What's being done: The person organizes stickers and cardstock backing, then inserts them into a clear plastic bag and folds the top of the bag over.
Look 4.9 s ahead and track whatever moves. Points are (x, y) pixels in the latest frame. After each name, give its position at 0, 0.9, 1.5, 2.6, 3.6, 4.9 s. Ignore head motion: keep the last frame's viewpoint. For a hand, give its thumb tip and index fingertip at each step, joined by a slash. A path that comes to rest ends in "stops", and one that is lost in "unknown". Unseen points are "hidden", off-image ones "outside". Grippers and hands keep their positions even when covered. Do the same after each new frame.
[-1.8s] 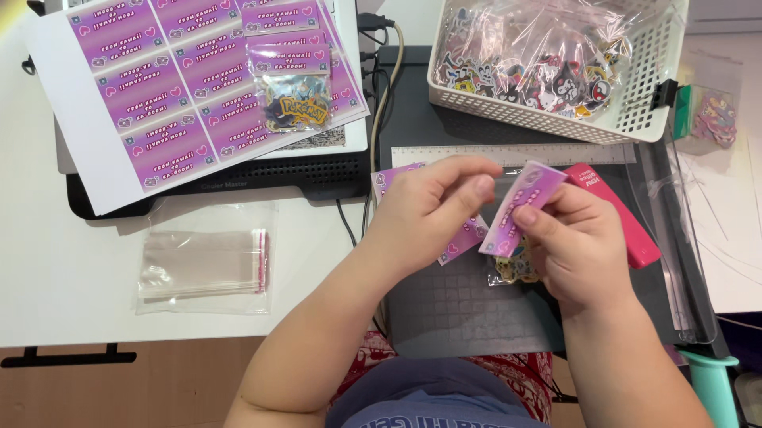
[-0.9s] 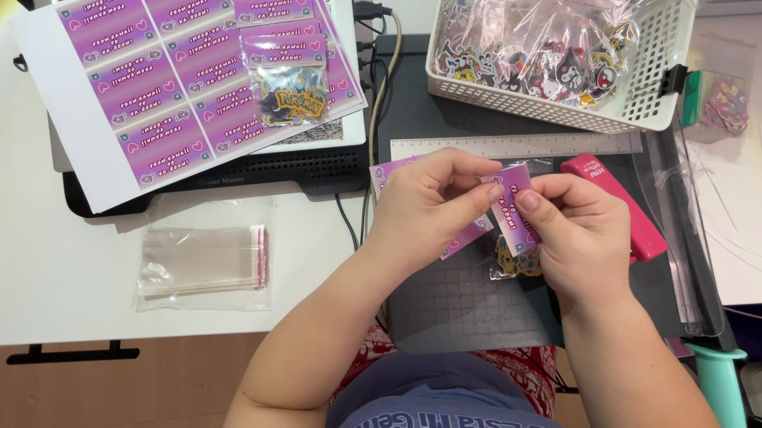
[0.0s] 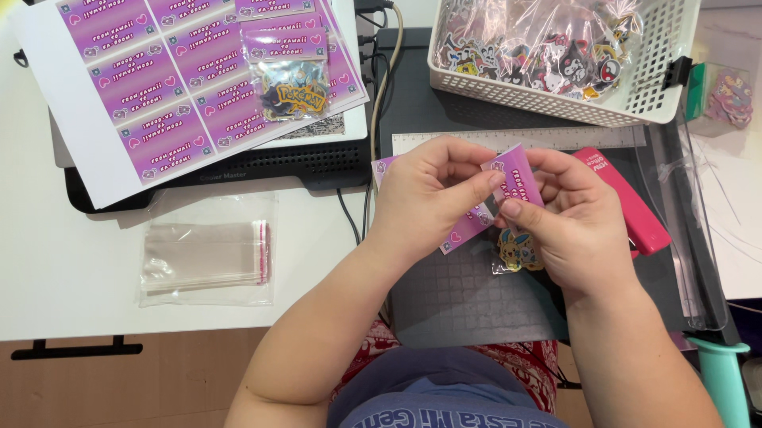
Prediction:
purple printed header card with white back: (512, 187) (517, 192) (508, 226) (490, 205) (506, 194) (515, 185)
left hand: (500, 177)/(493, 161) (502, 182)/(500, 170) (510, 189)/(507, 196) (479, 159)/(479, 172) (497, 188)/(492, 188) (487, 165)/(477, 187)
right hand: (502, 210)/(520, 157) (525, 184)/(526, 177) (508, 202)/(507, 206) (513, 201)/(512, 211) (513, 192)/(516, 187) (564, 164)/(565, 168)

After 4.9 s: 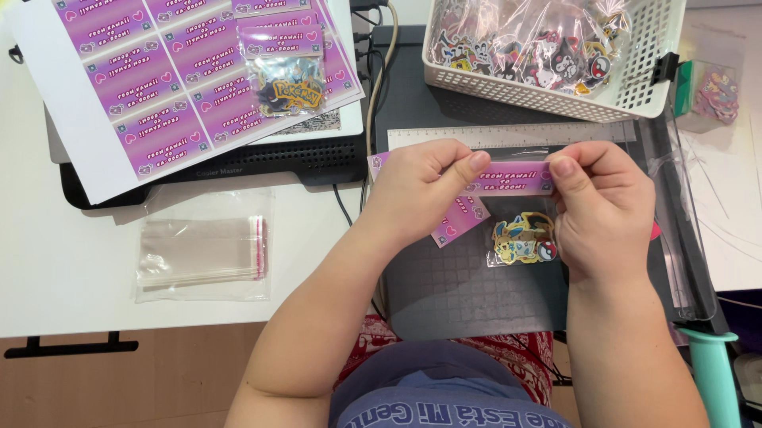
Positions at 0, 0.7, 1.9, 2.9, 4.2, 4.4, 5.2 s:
purple printed header card with white back: (510, 178) (483, 149) (493, 219) (506, 185) stops
clear plastic bag of yellow and blue stickers: (520, 220) (525, 225) (510, 251) (564, 229) (517, 240) (509, 199) (479, 168)
thin translucent adhesive liner strip: hidden hidden hidden hidden (540, 210) (626, 164) hidden
left hand: (482, 157)/(473, 181) (492, 170)/(481, 127) (484, 207)/(466, 195) (519, 226)/(510, 204) (517, 212)/(522, 209) (489, 189)/(502, 182) (438, 143)/(447, 128)
right hand: (558, 157)/(559, 161) (483, 286)/(501, 236) (524, 278)/(538, 296) (598, 246)/(608, 215) (565, 192)/(555, 209) (688, 150)/(690, 148) (723, 179)/outside

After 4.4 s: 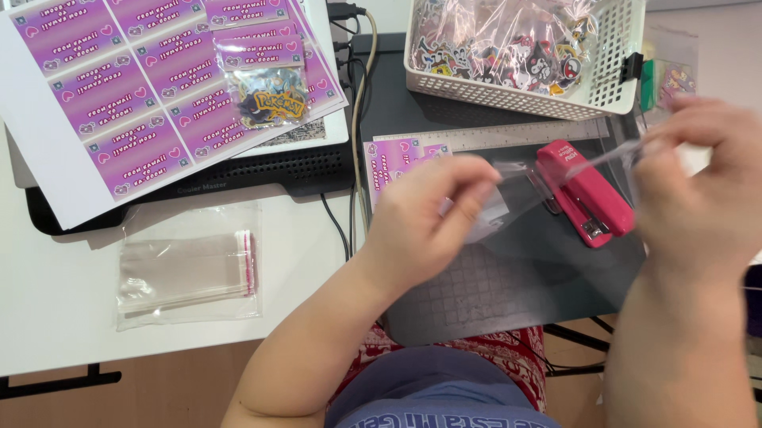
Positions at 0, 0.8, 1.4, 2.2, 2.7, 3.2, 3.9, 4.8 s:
purple printed header card with white back: (488, 212) (488, 212) (476, 201) (467, 194) (473, 211) stops
clear plastic bag of yellow and blue stickers: (514, 196) (479, 161) (539, 284) (515, 243) (492, 251) (493, 246) (482, 247) (484, 249)
left hand: (482, 188)/(494, 181) (430, 145)/(438, 131) (546, 233)/(566, 240) (446, 284)/(447, 231) (456, 316)/(448, 252) (455, 314)/(453, 251) (452, 307)/(449, 240) (452, 308)/(446, 238)
right hand: (661, 142)/(663, 140) (690, 167)/(748, 96) (496, 267)/(506, 184) (537, 253)/(538, 207) (512, 249)/(506, 238) (507, 231)/(502, 221) (493, 242)/(495, 218) (491, 246)/(493, 218)

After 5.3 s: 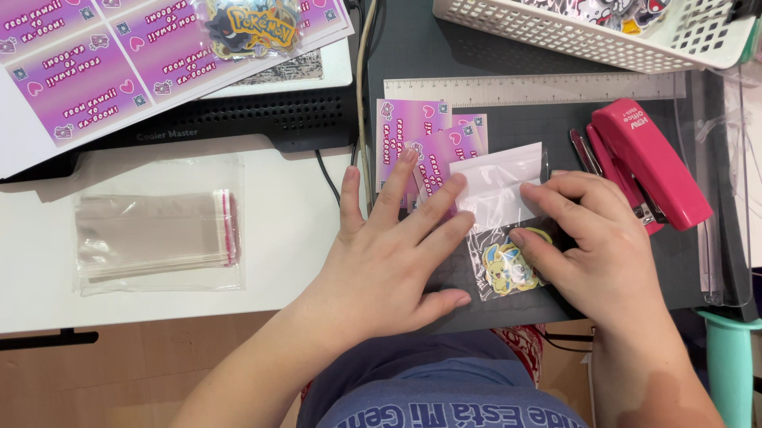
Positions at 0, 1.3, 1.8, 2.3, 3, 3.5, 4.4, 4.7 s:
purple printed header card with white back: (498, 187) (497, 189) (498, 189) (496, 185) (498, 189) (499, 185) (530, 229) (540, 242)
clear plastic bag of yellow and blue stickers: (506, 232) (512, 230) (508, 232) (502, 232) (503, 232) (507, 232) (555, 297) (568, 309)
left hand: (464, 303)/(466, 217) (469, 300)/(465, 235) (466, 302)/(466, 235) (465, 303)/(470, 233) (460, 311)/(465, 234) (471, 242)/(473, 213) (498, 286)/(509, 187) (470, 269)/(521, 220)
right hand: (518, 230)/(529, 188) (549, 207)/(544, 185) (547, 202)/(537, 182) (517, 213)/(528, 174) (536, 230)/(543, 173) (524, 239)/(557, 200) (583, 258)/(578, 203) (573, 267)/(563, 195)

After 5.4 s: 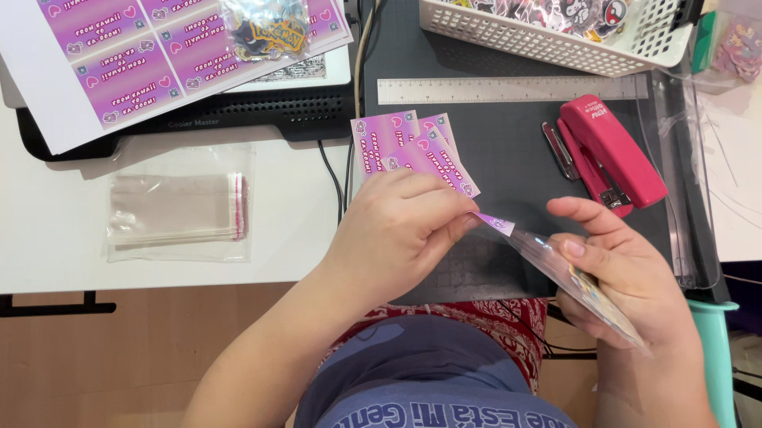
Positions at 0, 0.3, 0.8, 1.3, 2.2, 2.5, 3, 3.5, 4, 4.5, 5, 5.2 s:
purple printed header card with white back: (491, 222) (498, 222) (467, 168) (466, 193) (457, 191) (460, 191) stops
clear plastic bag of yellow and blue stickers: (574, 285) (579, 287) (626, 263) (520, 249) (492, 231) (487, 233) (492, 234) (494, 235) (493, 234) (494, 233) (492, 232) (490, 221)
left hand: (473, 214)/(467, 215) (487, 209)/(464, 215) (430, 192)/(425, 119) (428, 225)/(433, 223) (428, 272)/(450, 234) (431, 276)/(443, 232) (431, 274)/(444, 232) (431, 278)/(445, 233) (430, 282)/(445, 233) (428, 281)/(444, 232) (429, 284)/(445, 231) (431, 277)/(445, 232)
right hand: (566, 245)/(551, 209) (561, 251)/(543, 215) (612, 257)/(626, 215) (544, 233)/(532, 208) (512, 214)/(500, 196) (502, 213)/(496, 197) (506, 216)/(517, 190) (522, 225)/(522, 203) (523, 218)/(506, 200) (526, 217)/(526, 198) (527, 217)/(526, 199) (548, 220)/(552, 205)

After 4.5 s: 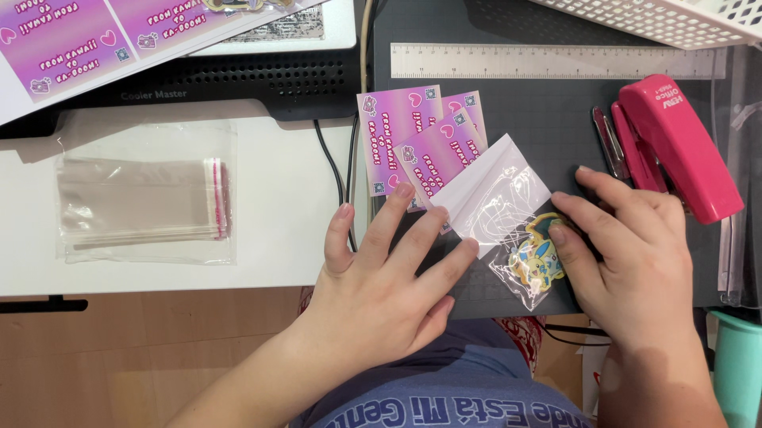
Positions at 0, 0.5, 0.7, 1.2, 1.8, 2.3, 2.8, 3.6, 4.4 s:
clear plastic bag of yellow and blue stickers: (517, 237) (515, 235) (520, 232) (518, 236) (511, 231) (513, 232) (512, 233) (517, 211) (524, 240)
left hand: (441, 295)/(464, 244) (442, 298)/(464, 243) (444, 290)/(464, 244) (442, 295)/(463, 244) (442, 294)/(463, 243) (445, 295)/(464, 242) (445, 301)/(458, 238) (538, 354)/(549, 243) (513, 332)/(510, 216)
right hand: (558, 221)/(559, 198) (559, 221)/(559, 200) (591, 234)/(594, 213) (562, 231)/(562, 222) (513, 260)/(508, 240) (512, 258)/(508, 241) (512, 259)/(506, 242) (532, 252)/(539, 250) (539, 252)/(528, 229)

